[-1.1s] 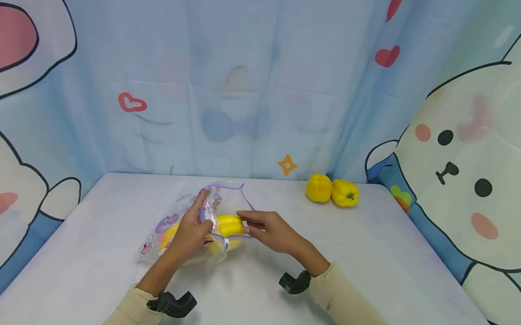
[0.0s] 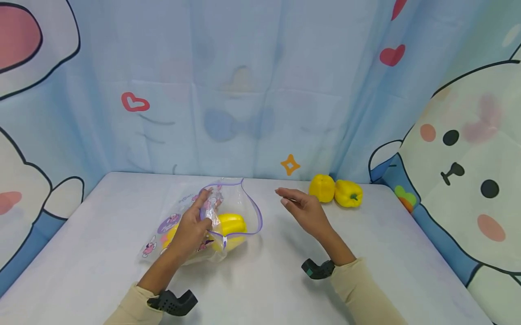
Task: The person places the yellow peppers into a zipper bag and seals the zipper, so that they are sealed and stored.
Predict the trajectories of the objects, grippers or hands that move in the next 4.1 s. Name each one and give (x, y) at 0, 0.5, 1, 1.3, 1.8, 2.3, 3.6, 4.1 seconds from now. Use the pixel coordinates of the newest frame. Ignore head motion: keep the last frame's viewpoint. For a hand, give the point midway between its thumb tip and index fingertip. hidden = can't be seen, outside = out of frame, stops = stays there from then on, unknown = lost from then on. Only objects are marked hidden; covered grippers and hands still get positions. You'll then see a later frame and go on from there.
yellow bell pepper: (322, 188) (322, 188) (322, 188) (322, 188) (322, 188) (322, 188) (315, 187) (300, 186)
right hand: (294, 194) (316, 186) (339, 181) (343, 182) (341, 181) (340, 184) (333, 184) (318, 182)

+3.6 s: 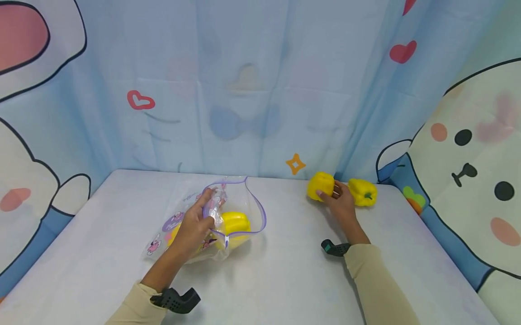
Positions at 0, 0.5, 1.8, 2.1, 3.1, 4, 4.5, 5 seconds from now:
yellow bell pepper: (234, 225) (234, 225) (234, 225) (234, 225) (219, 246) (210, 246) (207, 246) (205, 246)
yellow bell pepper: (321, 187) (306, 186) (262, 203) (251, 212) (242, 218) (235, 218) stops
right hand: (339, 184) (324, 181) (281, 195) (271, 202) (260, 208) (256, 209) (253, 211) (251, 210)

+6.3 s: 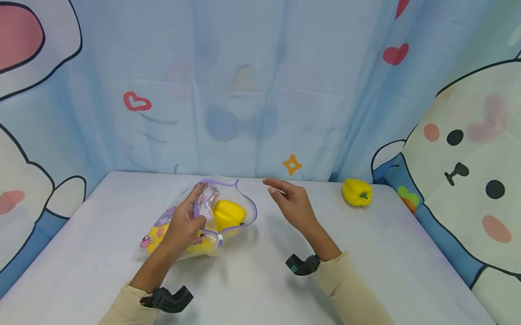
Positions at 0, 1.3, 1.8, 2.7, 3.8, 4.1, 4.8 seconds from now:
yellow bell pepper: (357, 192) (357, 192) (357, 192) (357, 191) (327, 190) (318, 187) (291, 188)
right hand: (282, 184) (359, 176) (377, 184) (374, 187) (345, 184) (339, 182) (317, 181)

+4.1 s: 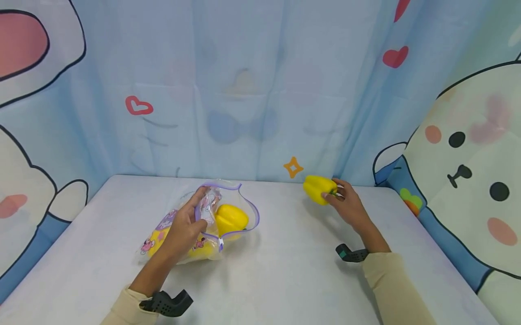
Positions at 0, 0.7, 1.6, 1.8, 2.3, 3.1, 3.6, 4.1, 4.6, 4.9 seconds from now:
yellow bell pepper: (320, 190) (293, 190) (265, 211) (256, 219) (251, 217) (241, 223) (235, 222) (229, 221) (226, 222) (224, 223)
right hand: (341, 184) (318, 183) (291, 203) (283, 209) (277, 210) (270, 214) (264, 212) (254, 211) (251, 213) (249, 213)

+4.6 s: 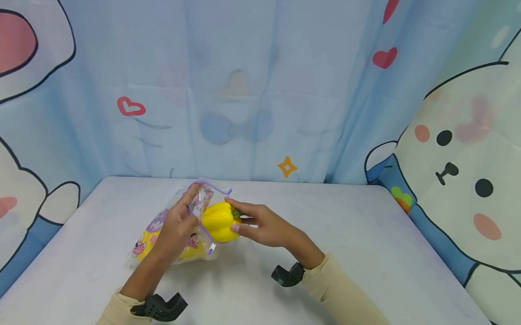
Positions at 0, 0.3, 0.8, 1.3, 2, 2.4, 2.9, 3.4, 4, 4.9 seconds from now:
clear zipper bag with purple seal: (187, 225) (186, 225) (185, 225) (183, 226) (182, 226) (185, 225) (197, 225) (204, 229) (201, 231) (204, 225)
yellow bell pepper: hidden hidden hidden hidden hidden (213, 204) (228, 213) (233, 220) (235, 225) (237, 222)
yellow bell pepper: (221, 222) (219, 223) (217, 224) (216, 225) (216, 223) (210, 220) (211, 224) (216, 231) (214, 237) (213, 230)
left hand: (215, 198) (213, 197) (214, 196) (215, 196) (216, 193) (209, 190) (211, 192) (219, 197) (227, 204) (215, 234)
right hand: (245, 212) (243, 212) (239, 214) (230, 219) (227, 220) (233, 207) (254, 192) (250, 201) (260, 196) (269, 188)

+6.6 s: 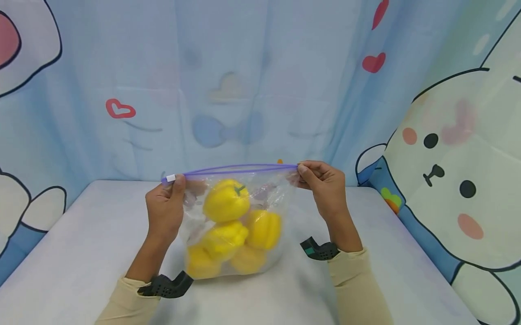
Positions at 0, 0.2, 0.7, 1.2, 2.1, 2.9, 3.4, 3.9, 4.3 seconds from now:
yellow bell pepper: (227, 201) (226, 202) (228, 200) (231, 203) (231, 209) (232, 208) (237, 211) (241, 214) (242, 216)
left hand: (203, 182) (209, 184) (213, 187) (216, 189) (220, 191) (208, 184) (205, 182) (205, 186) (204, 186)
right hand: (312, 167) (311, 168) (316, 165) (279, 162) (204, 175) (208, 176) (208, 179) stops

